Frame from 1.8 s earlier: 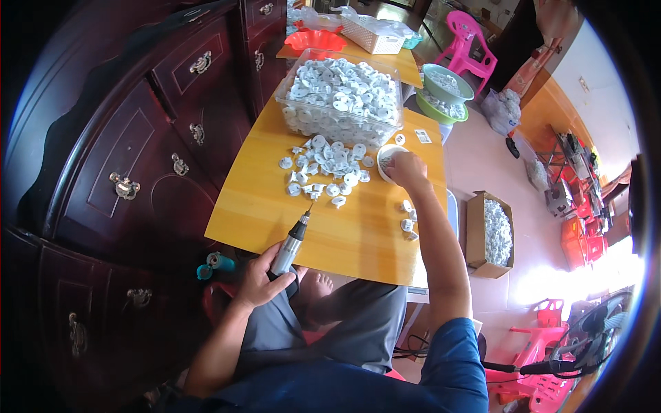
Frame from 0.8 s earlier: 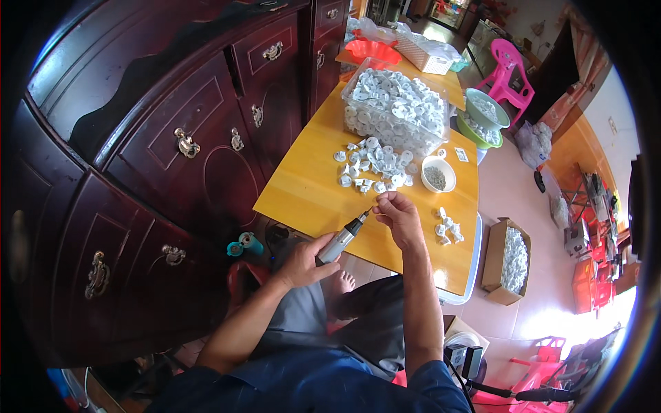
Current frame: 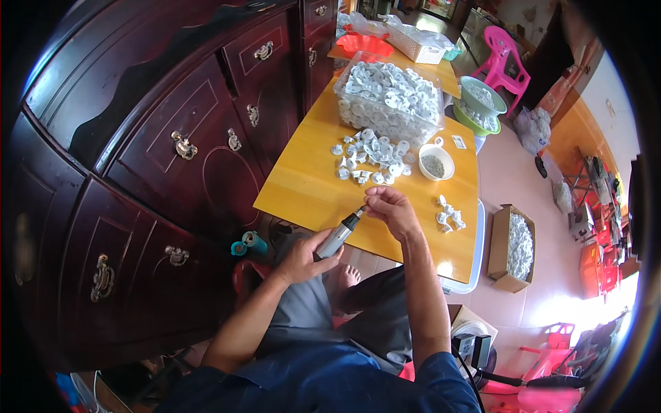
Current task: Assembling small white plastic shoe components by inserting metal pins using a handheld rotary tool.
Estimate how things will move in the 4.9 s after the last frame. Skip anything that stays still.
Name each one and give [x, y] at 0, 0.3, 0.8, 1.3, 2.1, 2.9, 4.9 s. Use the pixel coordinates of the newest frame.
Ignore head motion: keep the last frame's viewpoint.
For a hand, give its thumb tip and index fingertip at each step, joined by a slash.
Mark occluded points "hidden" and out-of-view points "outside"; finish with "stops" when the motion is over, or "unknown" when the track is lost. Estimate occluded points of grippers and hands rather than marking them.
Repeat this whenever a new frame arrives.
small white plastic component: [382, 189] [382, 189] [380, 193] [381, 201] [378, 205] [379, 208] hidden
left hand: [340, 256]/[340, 231] [339, 260]/[337, 229] [341, 254]/[341, 235] [343, 259]/[343, 237] [344, 260]/[343, 234] [344, 257]/[345, 246] [339, 256]/[341, 227]
right hand: [371, 197]/[369, 193] [396, 182]/[396, 185] [378, 190]/[379, 187] [379, 202]/[378, 195] [377, 204]/[374, 197] [375, 207]/[373, 199] [429, 161]/[429, 159]

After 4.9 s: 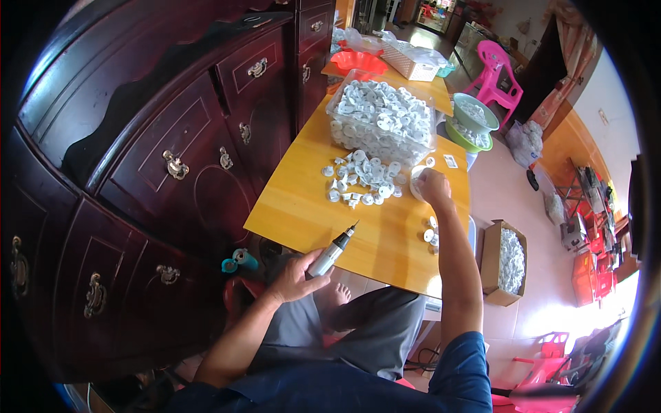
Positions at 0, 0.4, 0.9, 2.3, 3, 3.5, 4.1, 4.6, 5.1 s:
small white plastic component: [385, 191] [385, 191] [385, 191] [385, 191] [388, 191] [392, 211] [374, 222] [370, 225] [369, 226]
right hand: [419, 181]/[420, 179] [419, 179]/[423, 179] [376, 205]/[373, 203] [361, 217]/[360, 214] [380, 190]/[388, 187] [384, 211]/[389, 206] [372, 224]/[368, 215] [368, 225]/[364, 219] [367, 227]/[364, 220]

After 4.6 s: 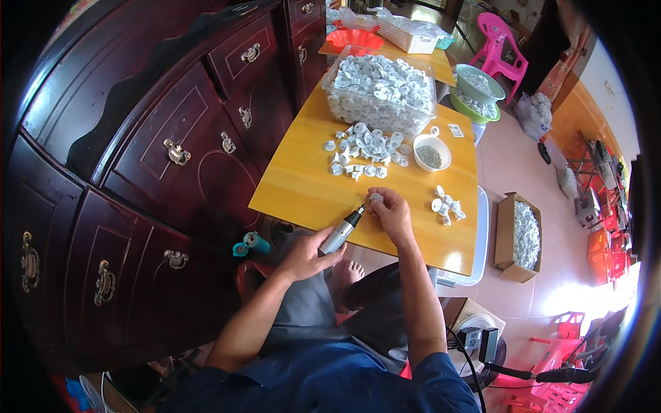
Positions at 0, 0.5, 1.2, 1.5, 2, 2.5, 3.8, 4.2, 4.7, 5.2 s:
grey handheld rotary tool: [342, 231] [342, 231] [343, 232] [342, 231] [341, 230] [336, 229] [335, 226] [329, 226] stops
bunch of white plastic components: [447, 205] [447, 205] [447, 205] [447, 205] [458, 212] [480, 196] hidden hidden hidden hidden
left hand: [342, 256]/[340, 232] [342, 258]/[342, 228] [343, 253]/[343, 246] [345, 252]/[345, 247] [338, 257]/[339, 227] [334, 255]/[334, 230] [333, 255]/[332, 225] [329, 253]/[328, 226] [329, 255]/[326, 229] [326, 255]/[323, 229]
right hand: [374, 198]/[370, 192] [373, 200]/[369, 193] [370, 203]/[367, 196] [372, 203]/[369, 195] [429, 198]/[429, 192] [474, 195]/[475, 191] [428, 155]/[425, 154] [427, 147]/[423, 145] [369, 186]/[370, 182] [360, 186]/[360, 184]

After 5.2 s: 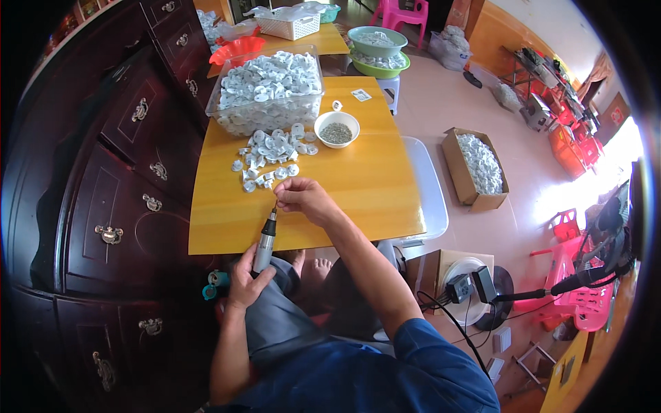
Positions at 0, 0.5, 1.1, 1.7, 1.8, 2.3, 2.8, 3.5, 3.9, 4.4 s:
small white plastic component: [292, 170] [292, 170] [292, 170] [296, 169] [297, 168] [310, 172] [305, 188] [299, 200] stops
left hand: [273, 270]/[264, 246] [271, 269]/[264, 244] [269, 269]/[262, 246] [276, 269]/[264, 240] [277, 270]/[263, 241] [278, 268]/[267, 240] [280, 265]/[272, 245] [284, 262]/[278, 248] stops
right hand: [279, 192]/[279, 190] [277, 201]/[276, 194] [273, 201]/[268, 191] [295, 173]/[298, 161] [293, 177]/[298, 164] [310, 176]/[307, 169] [303, 187]/[301, 183] [297, 200]/[294, 197] stops

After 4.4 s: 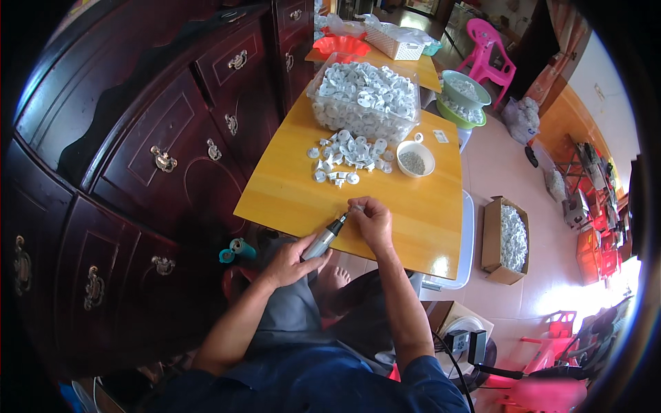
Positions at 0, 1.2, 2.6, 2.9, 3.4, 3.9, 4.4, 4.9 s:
grey handheld rotary tool: [324, 239] [322, 234] [312, 231] [313, 231] [313, 231] stops
small white plastic component: [356, 209] [424, 204] hidden hidden [439, 210] stops
left hand: [326, 261]/[325, 239] [321, 262]/[321, 233] [311, 256]/[312, 232] [312, 257]/[312, 232] [311, 256]/[312, 232] [311, 259]/[312, 234] stops
right hand: [352, 208]/[352, 202] [421, 204]/[420, 199] [402, 161]/[402, 159] [402, 160]/[401, 158] [403, 145]/[404, 146] [341, 194]/[341, 191] [338, 198]/[338, 194] [340, 201]/[339, 196]

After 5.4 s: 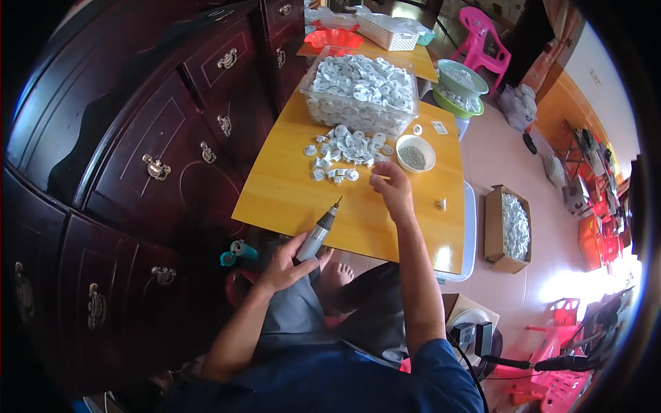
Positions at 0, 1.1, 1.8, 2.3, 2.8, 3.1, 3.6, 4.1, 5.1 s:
small white plastic component: hidden [354, 187] [346, 196] [358, 200] [357, 201] [357, 203] [356, 202] [387, 200] [415, 211]
left hand: [317, 263]/[314, 235] [310, 258]/[309, 234] [316, 263]/[315, 236] [328, 264]/[324, 236] [330, 263]/[327, 237] [331, 258]/[329, 244] [328, 257]/[329, 251] [328, 261]/[331, 248] [319, 257]/[318, 230]
right hand: [369, 178]/[374, 163] [358, 189]/[360, 181] [350, 198]/[350, 189] [354, 204]/[353, 194] [354, 204]/[354, 193] [354, 205]/[354, 195] [353, 204]/[352, 195] [385, 204]/[385, 195] [407, 159]/[410, 156]

